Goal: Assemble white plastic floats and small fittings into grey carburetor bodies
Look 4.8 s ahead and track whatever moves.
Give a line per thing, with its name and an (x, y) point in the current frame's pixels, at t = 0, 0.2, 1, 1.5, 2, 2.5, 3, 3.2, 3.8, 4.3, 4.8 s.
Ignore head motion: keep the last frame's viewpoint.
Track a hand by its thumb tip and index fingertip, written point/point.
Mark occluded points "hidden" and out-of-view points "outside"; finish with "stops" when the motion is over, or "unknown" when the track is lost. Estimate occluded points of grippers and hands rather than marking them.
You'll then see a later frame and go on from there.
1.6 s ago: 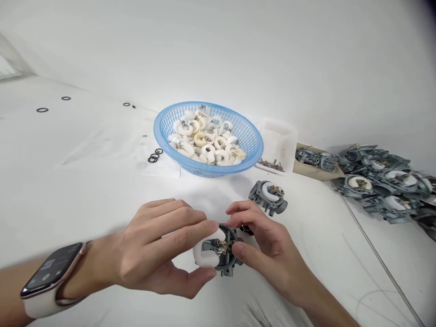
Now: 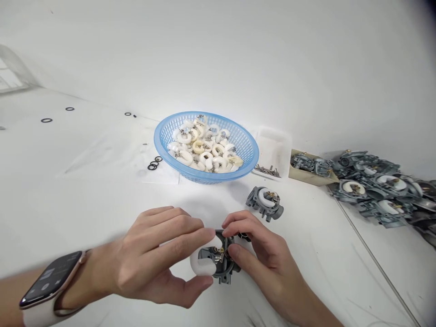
white plastic float: (202, 260) (203, 256) (203, 259) (204, 258) (204, 258) (204, 256) (206, 259) (205, 258) (204, 251) (198, 230) (198, 235)
small metal hinge pin: hidden hidden hidden hidden hidden hidden (233, 234) (229, 234) (236, 260) hidden hidden
left hand: (208, 267)/(213, 235) (209, 264)/(214, 234) (208, 264)/(214, 235) (207, 263)/(214, 235) (208, 260)/(215, 234) (209, 262)/(212, 234) (211, 268)/(211, 238) (213, 265)/(209, 236) (213, 265)/(210, 231) (210, 247)/(202, 216) (212, 249)/(207, 217)
right hand: (228, 243)/(222, 241) (227, 246)/(221, 244) (228, 246)/(219, 239) (224, 250)/(217, 237) (231, 242)/(221, 240) (233, 245)/(229, 251) (239, 232)/(235, 239) (236, 234)/(231, 241) (238, 261)/(236, 271) (228, 282)/(220, 296) (230, 282)/(225, 302)

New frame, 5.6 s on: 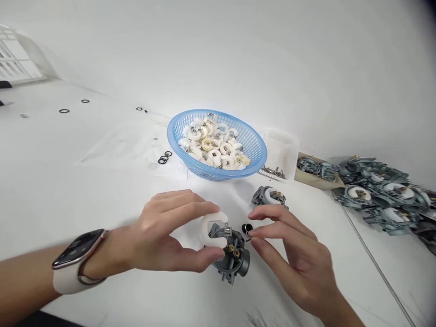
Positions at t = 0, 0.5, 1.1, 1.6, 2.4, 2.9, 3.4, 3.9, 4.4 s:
white plastic float: (214, 231) (223, 236) (227, 247) stops
small metal hinge pin: (248, 241) (240, 237) (246, 234) (243, 237) (240, 235) (240, 236) (240, 238) (244, 244) (243, 250)
left hand: (225, 245)/(227, 213) (227, 245)/(231, 224) (234, 263)/(236, 233) (229, 260)/(240, 236) stops
right hand: (256, 236)/(250, 243) (249, 237)/(242, 246) (254, 232)/(250, 242) (250, 233)/(244, 239) (245, 230)/(240, 233) (244, 231)/(238, 231) (244, 228)/(237, 234) (251, 244)/(240, 228) (245, 264)/(236, 228)

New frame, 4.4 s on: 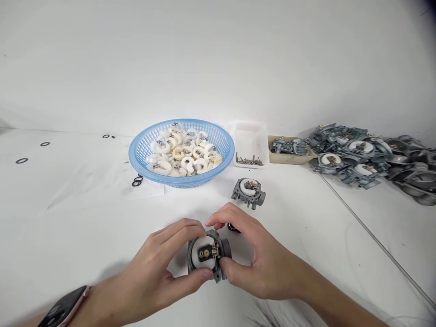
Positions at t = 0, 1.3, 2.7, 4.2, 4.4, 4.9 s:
right hand: (226, 263)/(205, 231) (226, 260)/(206, 240) (228, 268)/(203, 249) (227, 265)/(204, 248) stops

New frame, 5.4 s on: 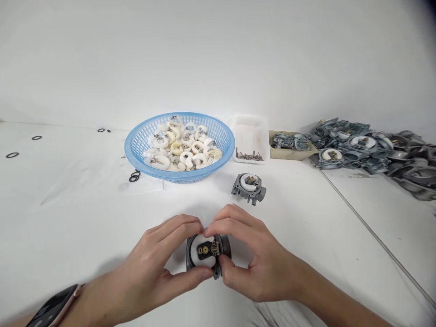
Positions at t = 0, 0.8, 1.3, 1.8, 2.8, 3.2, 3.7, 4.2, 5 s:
right hand: (226, 256)/(203, 243) (227, 257)/(206, 247) (227, 254)/(207, 250) (227, 261)/(206, 252) (226, 259)/(207, 252) (226, 257)/(208, 252) (224, 253)/(207, 250) (225, 254)/(207, 250) (226, 257)/(209, 254)

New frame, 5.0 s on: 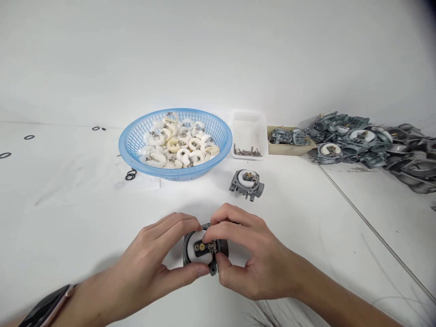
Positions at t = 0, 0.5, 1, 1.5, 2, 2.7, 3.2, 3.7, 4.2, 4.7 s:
right hand: (223, 253)/(205, 252) (225, 254)/(203, 251) (226, 262)/(199, 244) (225, 257)/(199, 249) (223, 258)/(199, 248) (223, 254)/(200, 241) (223, 252)/(200, 240) (223, 255)/(200, 242) (223, 254)/(199, 242) (223, 254)/(200, 246)

